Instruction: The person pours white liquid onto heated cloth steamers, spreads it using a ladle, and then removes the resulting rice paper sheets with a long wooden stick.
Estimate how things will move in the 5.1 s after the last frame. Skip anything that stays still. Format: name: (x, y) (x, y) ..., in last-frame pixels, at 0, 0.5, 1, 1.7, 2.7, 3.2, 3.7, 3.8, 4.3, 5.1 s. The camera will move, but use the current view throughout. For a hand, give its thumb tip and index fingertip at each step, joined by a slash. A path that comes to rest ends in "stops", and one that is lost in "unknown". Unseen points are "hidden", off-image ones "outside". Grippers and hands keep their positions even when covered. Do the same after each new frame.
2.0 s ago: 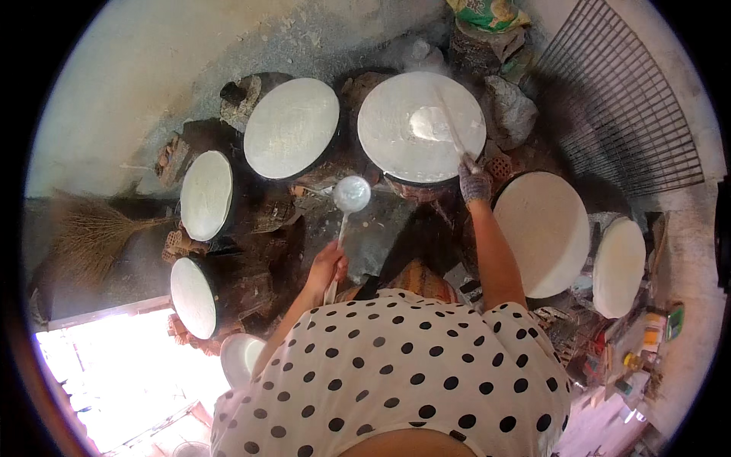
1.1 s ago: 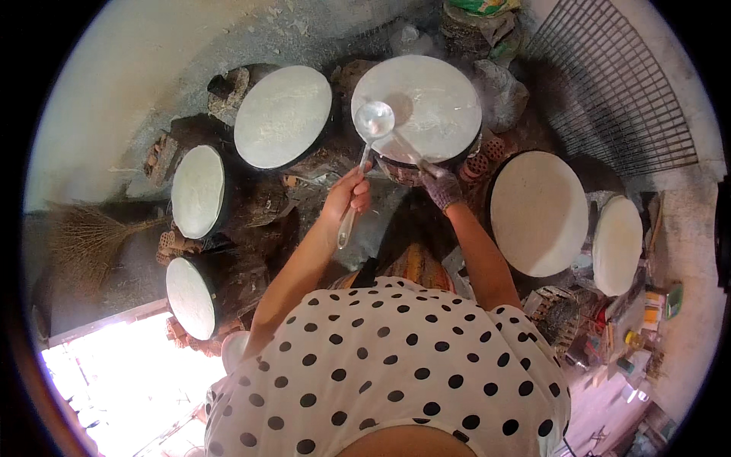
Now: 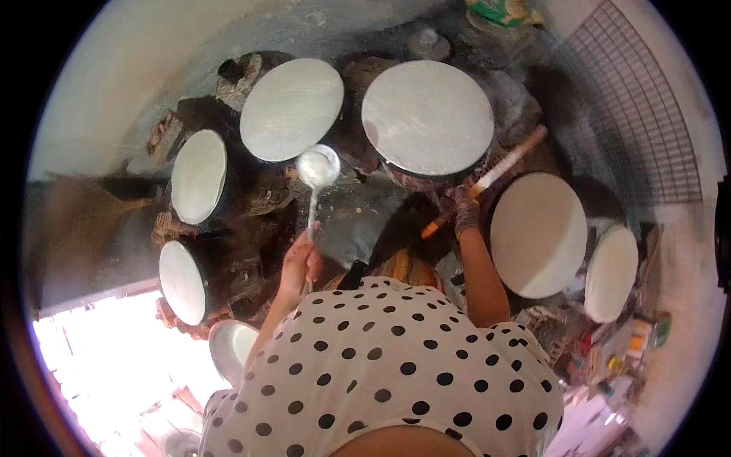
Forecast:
metal ladle: (314, 199) (308, 247) (283, 284) (215, 300) (296, 254) (445, 253) (427, 252) (394, 266) (288, 374) (282, 356)
long wooden spreading stick: (488, 179) (525, 121) (320, 58) (201, 229) (634, 54) (614, 316) (591, 320) (586, 310) (302, 297) (279, 341)
round rice paper sheet: (199, 176) (199, 176) (199, 176) (201, 178) (504, 31) (630, 282) (524, 206) stops
left hand: (309, 241)/(318, 225) (321, 272)/(324, 260) (288, 304)/(290, 288) (229, 317)/(230, 307) (298, 289)/(307, 277) (424, 286)/(435, 277) (406, 282)/(419, 273) (382, 298)/(393, 287) (308, 389)/(307, 377) (292, 361)/(287, 357)
right hand: (459, 186)/(454, 188) (492, 111)/(491, 116) (327, 90)/(333, 93) (211, 218)/(200, 207) (599, 41)/(600, 54) (615, 291)/(609, 288) (594, 298)/(589, 298) (580, 292)/(577, 291) (332, 308)/(335, 305) (292, 341)/(284, 336)

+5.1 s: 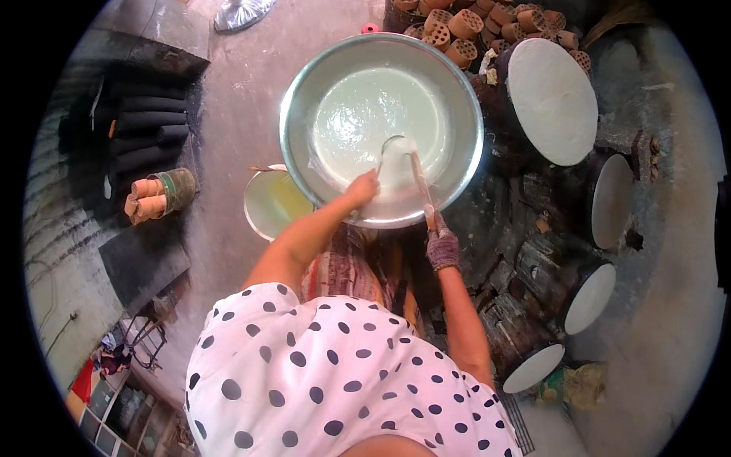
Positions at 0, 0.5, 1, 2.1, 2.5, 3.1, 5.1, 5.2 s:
metal ladle: (382, 162) (430, 93) (404, 126) (633, 240) (623, 214) (619, 149) (576, 201) (578, 201)
long wooden spreading stick: (425, 197) (473, 170) (490, 144) (595, 291) (602, 263) (593, 225) (603, 202) (612, 215)
left hand: (374, 180)/(376, 166) (409, 147)/(417, 115) (383, 130)/(399, 133) (623, 243)/(623, 243) (616, 219)/(614, 219) (610, 160)/(613, 147) (566, 221)/(568, 205) (569, 221)/(570, 205)
right hand: (430, 230)/(434, 213) (476, 229)/(487, 202) (504, 221)/(512, 203) (574, 313)/(582, 312) (583, 274)/(587, 274) (585, 229)/(580, 226) (601, 222)/(601, 215) (605, 225)/(606, 221)

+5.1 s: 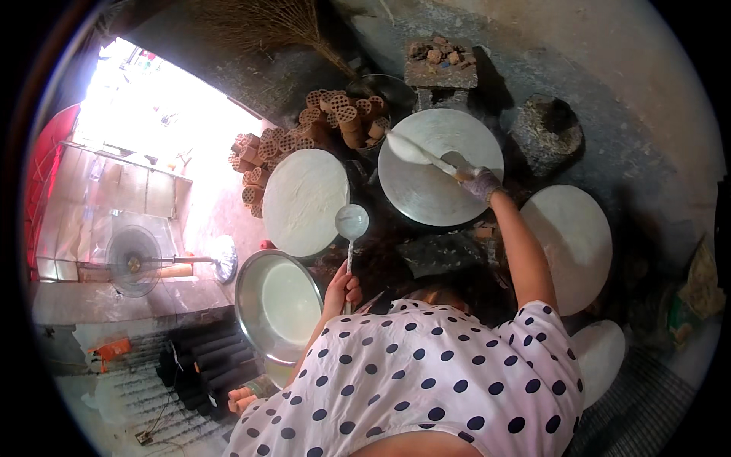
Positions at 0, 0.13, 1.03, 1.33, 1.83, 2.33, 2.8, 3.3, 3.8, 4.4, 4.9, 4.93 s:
metal ladle: (349, 248) (349, 246) (355, 258) (359, 279) (345, 286) (322, 307) (318, 297) (349, 280) (361, 270) (357, 276) (383, 232) (385, 224)
long wooden spreading stick: (443, 166) (473, 153) (451, 165) (462, 154) (479, 169) (425, 217) (458, 216) (455, 223) (468, 187) (473, 199) stops
left hand: (350, 274)/(351, 257) (349, 273)/(351, 256) (355, 284)/(356, 267) (359, 301)/(360, 286) (346, 309)/(349, 291) (320, 329)/(325, 313) (317, 322)/(322, 305) (342, 305)/(349, 289) (354, 298)/(361, 280) (349, 304)/(357, 287) (378, 249)/(385, 248) (381, 242)/(388, 241)
right hand: (463, 181)/(467, 170) (475, 173)/(481, 163) (474, 173)/(477, 163) (481, 175)/(486, 165) (477, 206)/(479, 199) (423, 223)/(417, 228) (453, 230)/(453, 237) (465, 235)/(463, 241) (480, 209)/(472, 206) (476, 224)/(479, 216) (477, 229)/(481, 218) (479, 231)/(483, 221)

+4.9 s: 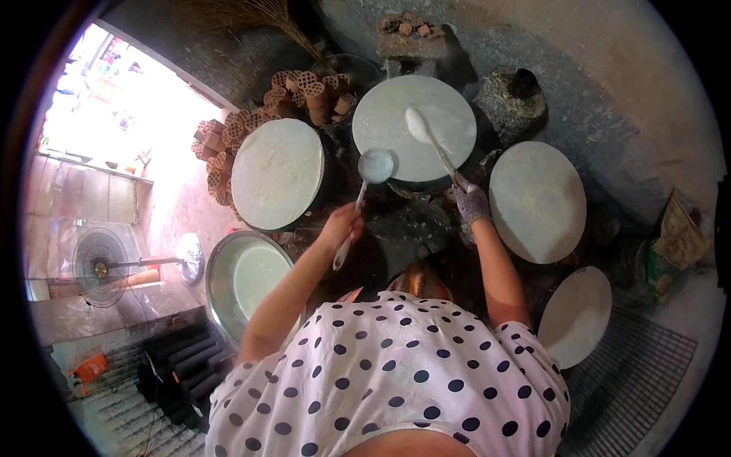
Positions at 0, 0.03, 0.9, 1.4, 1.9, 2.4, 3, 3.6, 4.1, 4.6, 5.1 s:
metal ladle: (363, 190) (365, 182) (351, 174) (307, 288) (255, 284) (244, 287) (235, 289) (219, 301) (244, 284) (415, 358) (476, 412)
long wooden spreading stick: (447, 163) (445, 160) (452, 152) (436, 161) (351, 141) (266, 109) (268, 111) (223, 122) (429, 219) outside (534, 453)
round rice paper sheet: (276, 174) (276, 174) (276, 174) (276, 174) (276, 174) (283, 177) (282, 176) (243, 180) (350, 219) outside outside
left hand: (359, 208)/(366, 207) (362, 200)/(368, 200) (343, 199)/(357, 190) (304, 302)/(309, 296) (256, 308)/(265, 295) (249, 310)/(253, 297) (240, 309)/(243, 298) (222, 323)/(225, 311) (243, 308)/(249, 296) (386, 364)/(401, 361) (453, 419)/(464, 416)
right hand: (455, 185)/(457, 176) (457, 187)/(460, 178) (449, 169)/(456, 166) (434, 166)/(443, 160) (368, 177)/(375, 175) (287, 111)/(293, 103) (286, 119)/(289, 106) (237, 131)/(243, 116) (405, 240)/(413, 245) outside outside

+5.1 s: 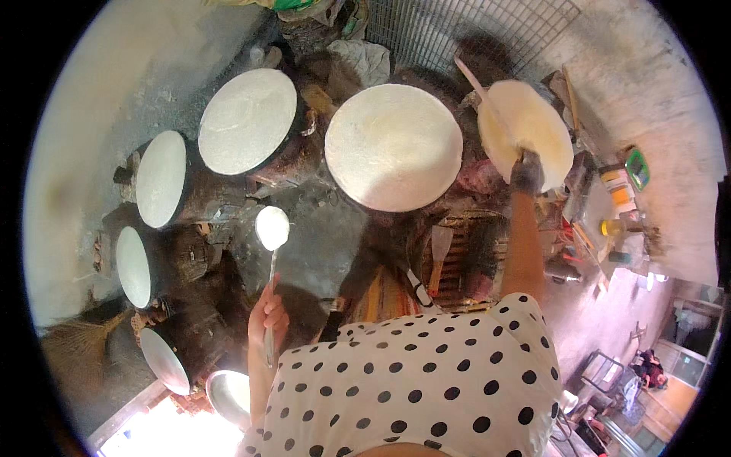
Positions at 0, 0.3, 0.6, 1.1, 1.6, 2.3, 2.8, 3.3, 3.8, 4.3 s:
metal ladle: (273, 260) (277, 253) (261, 279) (172, 373) (149, 361) (154, 392) (214, 423) (236, 422) (238, 419) (235, 412)
long wooden spreading stick: (497, 118) (482, 130) (501, 133) (212, 249) (151, 324) (166, 340) (164, 331) (158, 335) (155, 339) (161, 345)
left hand: (267, 293)/(277, 276) (271, 288)/(281, 270) (266, 316)/(270, 299) (187, 388)/(187, 379) (154, 363)/(156, 361) (165, 393)/(161, 394) (224, 423)/(223, 420) (242, 419)/(242, 416) (243, 415)/(241, 413) (240, 409)/(238, 407)
right hand: (521, 162)/(530, 163) (509, 159)/(515, 161) (490, 161)/(494, 161) (224, 258)/(225, 251) (158, 314)/(150, 312) (173, 341)/(170, 334) (173, 334)/(168, 327) (164, 337)/(161, 331) (161, 335)/(158, 331) (163, 341)/(161, 338)

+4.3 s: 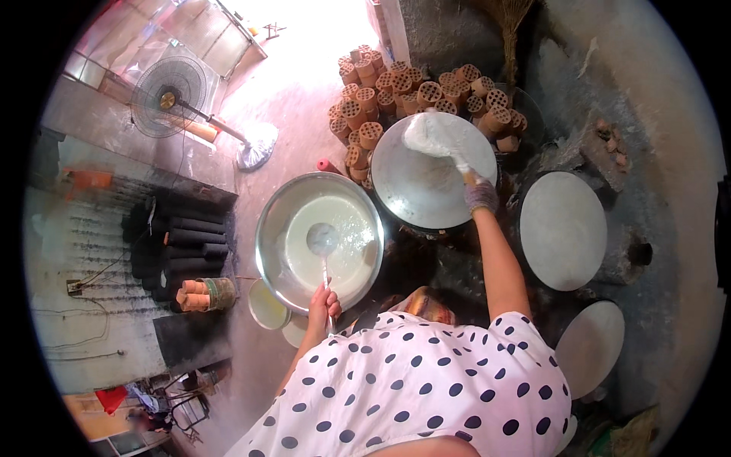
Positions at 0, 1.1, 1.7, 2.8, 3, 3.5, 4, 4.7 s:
metal ladle: (324, 267) (327, 275) (335, 276) (314, 282) (302, 292) (298, 287) (322, 276) (350, 268)
long wooden spreading stick: (463, 167) (458, 170) (446, 195) (405, 223) (420, 230) (446, 239) (469, 232) (470, 233)
left hand: (327, 288)/(331, 279) (328, 293)/(332, 285) (337, 294)/(341, 285) (314, 302)/(319, 293) (302, 313)/(307, 302) (297, 306)/(303, 297) (319, 297)/(326, 287) (346, 289)/(353, 281)
right hand: (466, 182)/(471, 174) (460, 181)/(460, 166) (459, 208)/(459, 194) (406, 235)/(402, 239) (412, 237)/(407, 241) (440, 248)/(435, 254) (466, 246)/(462, 253) (478, 253)/(475, 259)

